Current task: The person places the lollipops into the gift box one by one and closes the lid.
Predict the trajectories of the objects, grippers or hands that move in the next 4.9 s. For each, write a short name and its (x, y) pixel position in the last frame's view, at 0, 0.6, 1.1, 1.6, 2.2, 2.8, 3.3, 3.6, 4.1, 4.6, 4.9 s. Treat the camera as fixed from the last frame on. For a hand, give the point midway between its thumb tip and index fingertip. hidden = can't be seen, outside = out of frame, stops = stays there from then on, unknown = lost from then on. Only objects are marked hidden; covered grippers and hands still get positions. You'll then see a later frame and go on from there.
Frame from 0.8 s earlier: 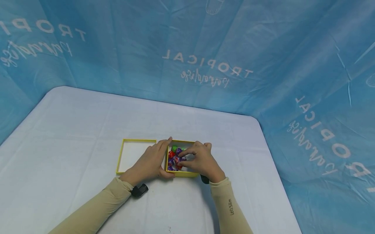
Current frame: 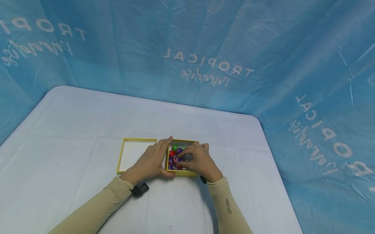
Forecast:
yellow gift box lid: (137, 155) (137, 155) (137, 155) (137, 155) (137, 155) (137, 156) (138, 155) (138, 153) (147, 136) (168, 138) (173, 147)
left hand: (175, 156) (175, 157) (175, 156) (177, 158) (135, 153) (128, 154) (128, 152) (126, 147) (132, 140) (150, 141) (158, 148)
right hand: (178, 163) (178, 163) (179, 159) (175, 153) (152, 156) (148, 157) (148, 156) (150, 150) (170, 126) (190, 127) (192, 134)

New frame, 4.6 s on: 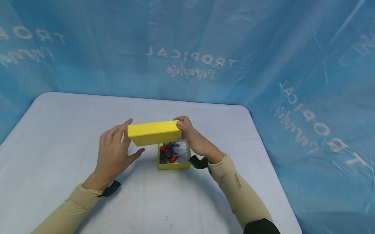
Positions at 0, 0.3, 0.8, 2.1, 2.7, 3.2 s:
yellow gift box lid: (154, 133) (159, 142) (165, 138) (174, 147) stops
left hand: (137, 138) (143, 144) (152, 142) (161, 148) stops
right hand: (174, 121) (177, 128) (186, 139) (188, 148) stops

